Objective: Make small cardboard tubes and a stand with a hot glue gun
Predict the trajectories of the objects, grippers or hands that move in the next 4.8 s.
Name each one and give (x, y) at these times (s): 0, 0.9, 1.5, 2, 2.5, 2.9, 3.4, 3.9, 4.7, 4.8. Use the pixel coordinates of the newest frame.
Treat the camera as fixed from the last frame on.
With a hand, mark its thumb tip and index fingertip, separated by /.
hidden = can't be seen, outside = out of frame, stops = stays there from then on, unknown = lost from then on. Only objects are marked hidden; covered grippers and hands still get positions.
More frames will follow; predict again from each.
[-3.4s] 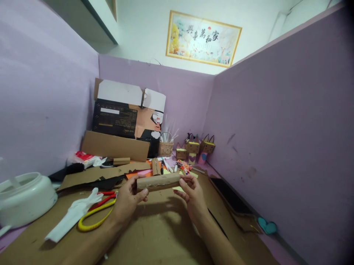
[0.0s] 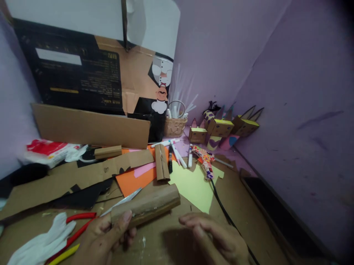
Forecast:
long cardboard tube with glued seam: (146, 206) (181, 205) (174, 228) (180, 210) (181, 216) (162, 241) (167, 249) (164, 233) (149, 202) (133, 187)
left hand: (133, 213)/(132, 225) (117, 230)/(122, 226) (142, 240)/(152, 244) (104, 208)/(111, 212) (112, 211)/(103, 188) outside/(158, 238) outside/(162, 237) (142, 243)/(145, 240) (125, 207)/(129, 211) (114, 199)/(119, 196)
right hand: (194, 224)/(187, 223) (197, 215)/(194, 201) (186, 234)/(183, 220) (194, 218)/(189, 203) (199, 220)/(195, 208) (183, 251)/(175, 228) (183, 258)/(179, 233) (187, 236)/(178, 217) (221, 200)/(215, 213) (224, 200)/(216, 201)

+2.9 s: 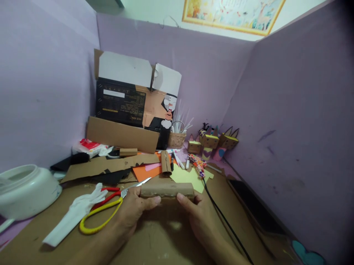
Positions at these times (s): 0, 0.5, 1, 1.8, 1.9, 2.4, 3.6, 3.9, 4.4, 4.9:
long cardboard tube with glued seam: (167, 191) (170, 194) (168, 189) (159, 177) (148, 169) (160, 178) (117, 153) (128, 160) (160, 189) (159, 189)
long cardboard tube with glued seam: (166, 163) (166, 163) (166, 163) (166, 163) (166, 163) (166, 163) (167, 162) (197, 170) (173, 191) (172, 190)
left hand: (164, 200)/(164, 191) (166, 197)/(167, 189) (157, 188)/(156, 195) (145, 176)/(146, 181) (137, 173)/(140, 173) (147, 180)/(153, 184) (127, 166)/(123, 158) (138, 177)/(133, 164) (160, 208)/(167, 191) (159, 208)/(168, 192)
right hand: (178, 195)/(174, 189) (178, 197)/(177, 191) (181, 188)/(177, 185) (203, 174)/(200, 186) (203, 173)/(201, 179) (187, 188)/(183, 174) (162, 152)/(166, 154) (195, 170)/(198, 159) (171, 198)/(168, 179) (168, 203)/(165, 190)

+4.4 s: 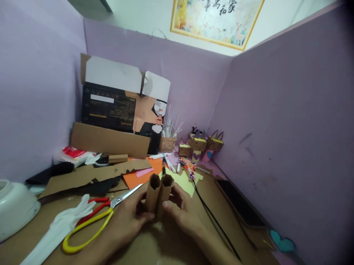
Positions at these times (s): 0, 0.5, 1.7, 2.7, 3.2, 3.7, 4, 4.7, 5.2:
long cardboard tube with glued seam: (152, 195) (152, 195) (153, 200) (162, 197) (190, 173) (202, 163) (206, 164) (204, 169) (206, 169)
long cardboard tube with glued seam: (164, 196) (165, 195) (164, 201) (173, 196) (195, 168) (204, 157) (207, 159) (206, 164) (206, 164)
left hand: (152, 215)/(158, 196) (151, 215)/(160, 197) (159, 208)/(155, 208) (160, 218)/(160, 202) unknown
right hand: (163, 203)/(160, 184) (160, 209)/(157, 195) (161, 200)/(159, 190) (166, 195)/(163, 189) unknown

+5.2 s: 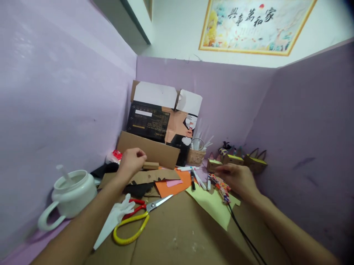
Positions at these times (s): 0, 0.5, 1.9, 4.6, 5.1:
short cardboard tube: (150, 166) (151, 165) (163, 183) hidden hidden
torn cardboard strip with shipping label: (143, 177) (143, 177) (194, 213) (140, 164) (140, 164)
left hand: (147, 158)/(146, 159) (152, 163)/(150, 159) (167, 187)/(165, 179) unknown
right hand: (217, 173)/(214, 171) (193, 176)/(190, 183) (196, 202)/(182, 228) (204, 129)/(198, 129) (168, 154)/(167, 149)

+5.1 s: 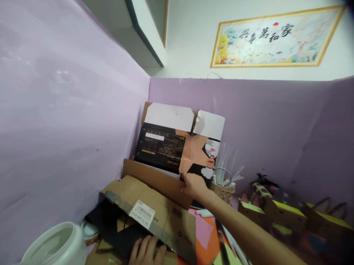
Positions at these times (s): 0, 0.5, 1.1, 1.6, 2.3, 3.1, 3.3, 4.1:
rectangular cardboard panel with taped edge: (157, 182) (172, 152) (173, 171) outside outside outside outside outside
right hand: (183, 192)/(182, 183) (198, 166)/(194, 164) (195, 190)/(193, 190) outside outside outside outside outside

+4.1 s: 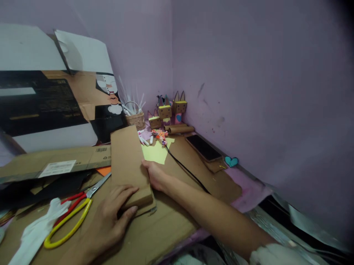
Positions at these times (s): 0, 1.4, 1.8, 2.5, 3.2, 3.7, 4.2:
short cardboard tube: (136, 200) (12, 201) stops
rectangular cardboard panel with taped edge: (129, 163) (108, 144) (88, 149) (135, 139) (128, 145) (129, 141) (91, 145)
left hand: (134, 207)/(138, 191) (112, 200)/(119, 172) (118, 193)/(93, 175) (97, 201)/(72, 171) (92, 206)/(104, 203) (94, 190)/(97, 198) (94, 202)/(105, 202)
right hand: (139, 163)/(137, 164) (120, 165)/(119, 147) (102, 195)/(96, 166) (139, 159)/(141, 146) (132, 170)/(138, 151) (126, 179)/(130, 160) (86, 245)/(103, 186)

